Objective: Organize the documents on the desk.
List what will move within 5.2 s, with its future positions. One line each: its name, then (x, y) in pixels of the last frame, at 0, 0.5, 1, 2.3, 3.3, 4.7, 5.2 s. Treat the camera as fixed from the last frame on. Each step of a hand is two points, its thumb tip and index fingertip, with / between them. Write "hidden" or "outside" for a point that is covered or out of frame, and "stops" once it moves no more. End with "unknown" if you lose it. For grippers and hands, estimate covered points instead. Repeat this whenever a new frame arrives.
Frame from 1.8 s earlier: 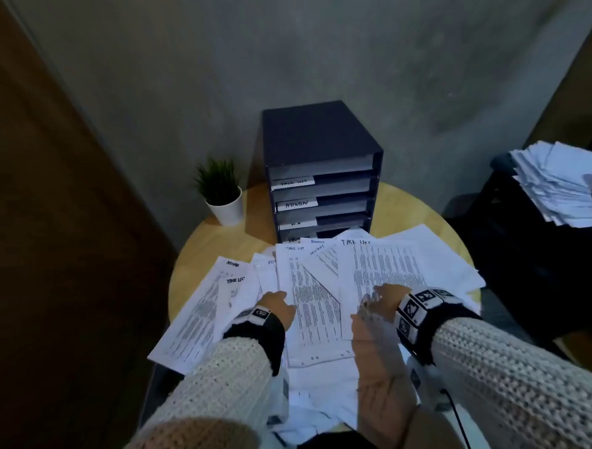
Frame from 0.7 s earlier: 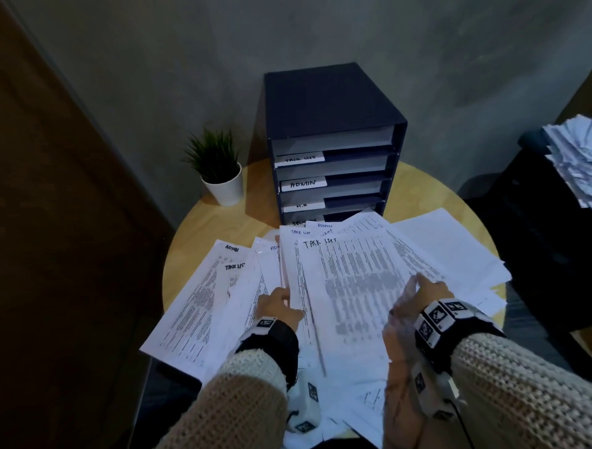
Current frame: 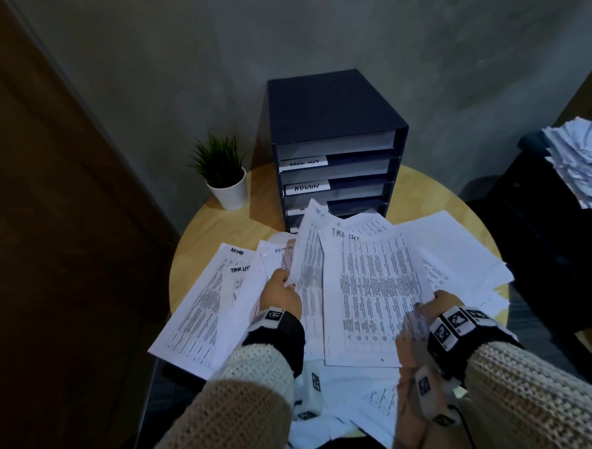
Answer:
sheaf of papers with thin black TASK LIST heading: (376, 292) (376, 295) (369, 280) (361, 281) (348, 283) (352, 297) (385, 280)
task list sheet with red corner mark: (310, 268) (261, 231) (274, 258) hidden hidden hidden hidden
sheet with bold black TASK LIST heading: (231, 292) (231, 292) (231, 292) (231, 292) (236, 285) (241, 189) (319, 296)
left hand: (286, 283)/(287, 274) (207, 245)/(210, 233) (232, 266)/(229, 252) (301, 289)/(301, 283) (231, 295)/(244, 292) (160, 204)/(166, 203) (261, 282)/(267, 288)
right hand: (418, 307)/(427, 312) (426, 307)/(424, 302) (417, 290)/(418, 303) (410, 300)/(406, 289) (393, 284)/(388, 282) (389, 295)/(388, 289) (389, 293)/(387, 285)

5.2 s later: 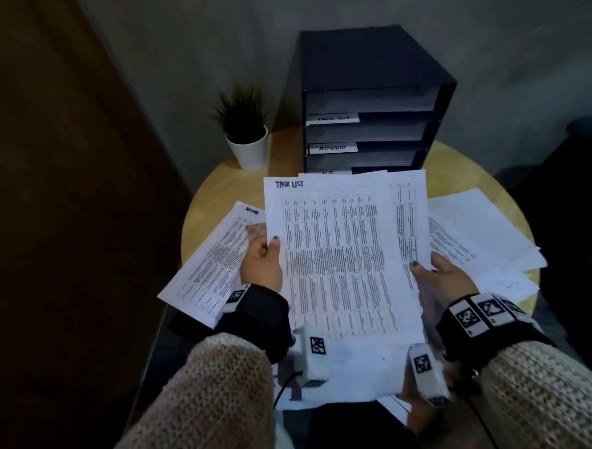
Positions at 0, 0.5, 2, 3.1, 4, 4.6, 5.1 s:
sheaf of papers with thin black TASK LIST heading: (407, 250) (366, 267) (417, 283) (395, 272) (420, 285) (412, 271) (412, 273)
sheet with bold black TASK LIST heading: (335, 259) (348, 258) (419, 273) (396, 265) (429, 276) (418, 262) (413, 265)
H.R. sheet with dark blue scribble: hidden hidden (341, 247) (330, 236) (373, 219) (325, 237) (316, 260)
left hand: (277, 236)/(283, 243) (295, 253)/(287, 222) (366, 272)/(350, 251) (311, 248)/(331, 220) (381, 279)/(434, 264) (348, 289)/(395, 260) (388, 268)/(382, 258)
right hand: (410, 262)/(408, 255) (417, 255)/(409, 261) (479, 286)/(492, 295) (455, 271)/(464, 282) (456, 275)/(450, 261) (444, 268)/(443, 260) (447, 276)/(448, 267)

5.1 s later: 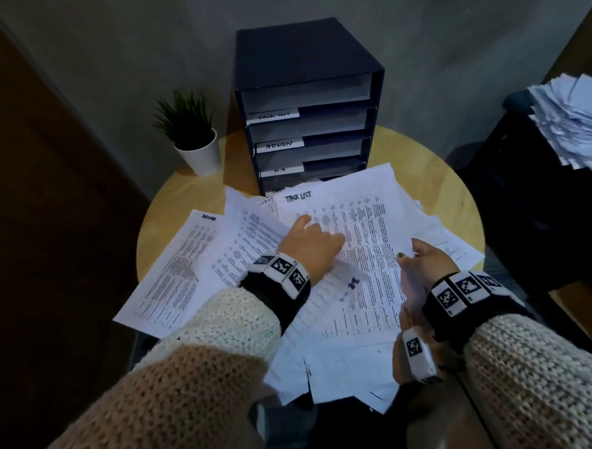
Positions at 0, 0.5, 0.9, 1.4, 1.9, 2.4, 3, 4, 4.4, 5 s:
sheaf of papers with thin black TASK LIST heading: (365, 259) (380, 253) (386, 240) (367, 250) (360, 253) (359, 257) (365, 257) (360, 260) (360, 266) (364, 260)
sheet with bold black TASK LIST heading: (361, 252) (380, 246) (386, 234) (367, 247) (360, 250) (359, 256) (365, 255) (360, 258) (360, 261) (364, 255)
H.R. sheet with dark blue scribble: (268, 259) (269, 199) (254, 230) (294, 270) (287, 252) (287, 239) (290, 238) (290, 238) hidden hidden
sheets marked TASK LIST in blue and H.R.: hidden hidden hidden hidden hidden hidden hidden (285, 200) (353, 196) (316, 212)
left hand: (339, 258)/(333, 249) (205, 123)/(211, 120) (179, 195)/(178, 181) (279, 256)/(281, 248) (281, 238)/(282, 225) (294, 262)/(302, 243) (305, 253)/(292, 248) (249, 235)/(253, 233) (274, 221)/(294, 204) (285, 253)/(283, 272)
right hand: (399, 257)/(397, 249) (429, 252)/(422, 246) (431, 247)/(421, 238) (416, 251)/(407, 248) (411, 251)/(406, 246) (409, 256)/(408, 258) (410, 257)/(410, 260) (410, 258)/(413, 261) (413, 258)/(415, 262) (407, 255)/(407, 251)

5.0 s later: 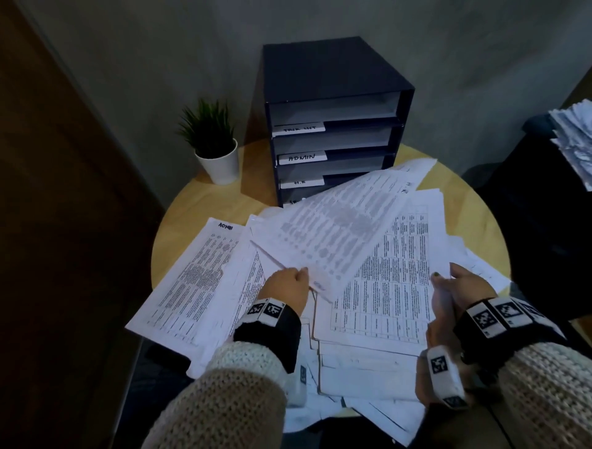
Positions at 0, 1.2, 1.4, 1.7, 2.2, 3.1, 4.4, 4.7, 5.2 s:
sheaf of papers with thin black TASK LIST heading: (384, 278) (371, 280) (376, 291) (391, 324) (394, 254) (405, 246) (392, 288) (398, 289) (399, 284)
sheet with bold black TASK LIST heading: (384, 273) (371, 276) (376, 281) (400, 310) (390, 249) (400, 237) hidden hidden hidden
sheets marked TASK LIST in blue and H.R.: (338, 227) (315, 217) (317, 199) (331, 218) (329, 299) (336, 278) (390, 279) (395, 278) (396, 272)
left hand: (304, 268)/(301, 286) (259, 245)/(249, 242) (244, 223)/(243, 212) (235, 199)/(235, 186) (258, 229)/(251, 198) (283, 246)/(276, 231) (297, 262)/(305, 252) (321, 273)/(311, 261) (295, 265)/(293, 253)
right hand: (430, 275)/(429, 271) (422, 275)/(423, 275) (424, 276)/(427, 273) (427, 270)/(434, 264) (420, 273)/(424, 264) (418, 273)/(412, 263) (446, 279)/(464, 287) (450, 285)/(464, 294) (452, 281)/(465, 289)

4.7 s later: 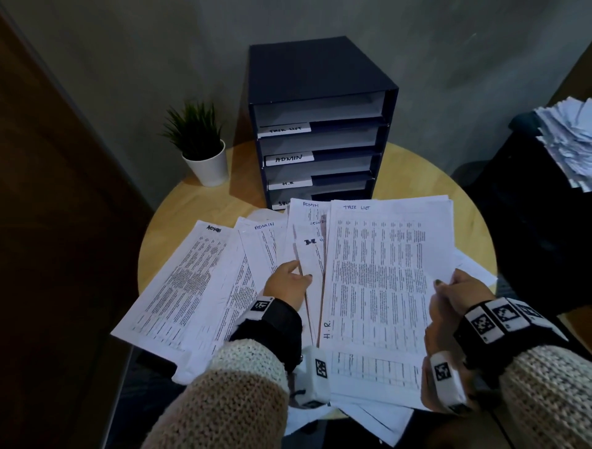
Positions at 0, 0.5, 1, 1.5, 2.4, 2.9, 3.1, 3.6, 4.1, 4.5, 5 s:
sheaf of papers with thin black TASK LIST heading: (387, 289) (387, 283) (384, 287) (383, 290) (369, 296) (366, 318) (367, 318) (376, 303) (400, 279) (378, 296) (384, 283)
H.R. sheet with dark blue scribble: (311, 278) (305, 271) (321, 266) (320, 274) (320, 274) (320, 274) (320, 274) (320, 274) (320, 274) hidden hidden
sheets marked TASK LIST in blue and H.R.: (384, 278) (385, 271) (382, 276) (380, 279) (366, 285) (364, 313) (364, 316) (380, 289) (398, 267) (375, 285) (383, 271)
H.R. sheet with red scribble: hidden hidden hidden hidden (280, 225) (322, 248) (315, 251) (295, 252) (234, 285) (283, 315) (304, 284)
left hand: (309, 274)/(299, 262) (283, 267)/(281, 255) (322, 263)/(317, 253) (313, 266)/(286, 257) (233, 214)/(238, 215) (252, 261)/(263, 250) (236, 262)/(243, 260) (220, 276)/(212, 266) (149, 283)/(150, 265) (248, 255)/(242, 241) (290, 261)/(288, 255)
right hand: (438, 284)/(451, 293) (440, 280)/(452, 287) (436, 284)/(448, 296) (435, 286)/(450, 293) (425, 284)/(438, 288) (423, 281)/(433, 288) (417, 281)/(425, 291) (423, 278)/(434, 286) (443, 277)/(460, 286) (423, 280)/(441, 288) (432, 274)/(441, 288)

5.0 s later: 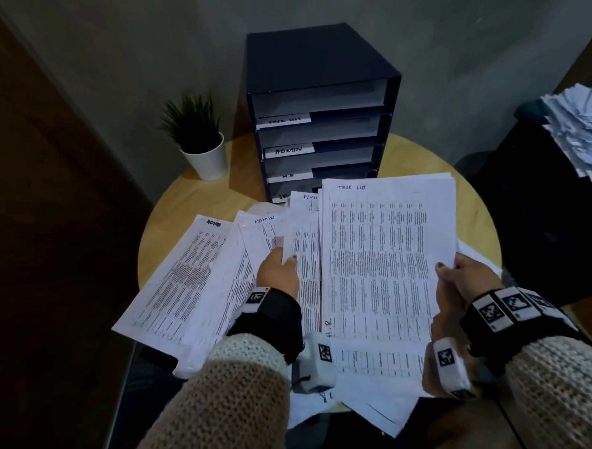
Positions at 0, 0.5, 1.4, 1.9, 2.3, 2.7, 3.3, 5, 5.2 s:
sheaf of papers with thin black TASK LIST heading: (387, 276) (376, 287) (378, 287) (377, 286) (377, 289) (378, 290) (377, 287) (372, 331) (372, 335)
sheets marked TASK LIST in blue and H.R.: (385, 264) (373, 278) (376, 275) (374, 276) (375, 277) (378, 277) (374, 276) (372, 321) (375, 325)
sheets with blue ADMIN heading: (303, 206) (303, 206) (303, 206) (298, 241) (307, 241) (342, 215) (309, 238) (313, 204) (313, 204)
left hand: (290, 254)/(289, 248) (313, 257)/(319, 251) (311, 262)/(293, 251) (305, 260)/(282, 255) (310, 262)/(307, 257) (326, 255)/(337, 231) (303, 259)/(273, 255) (259, 263)/(250, 251) (269, 264)/(278, 284)
right hand: (435, 267)/(444, 280) (430, 276)/(445, 286) (431, 278)/(447, 286) (430, 276)/(443, 285) (429, 277)/(447, 286) (430, 276)/(447, 286) (427, 275)/(445, 284) (439, 279)/(445, 284) (439, 289)/(444, 286)

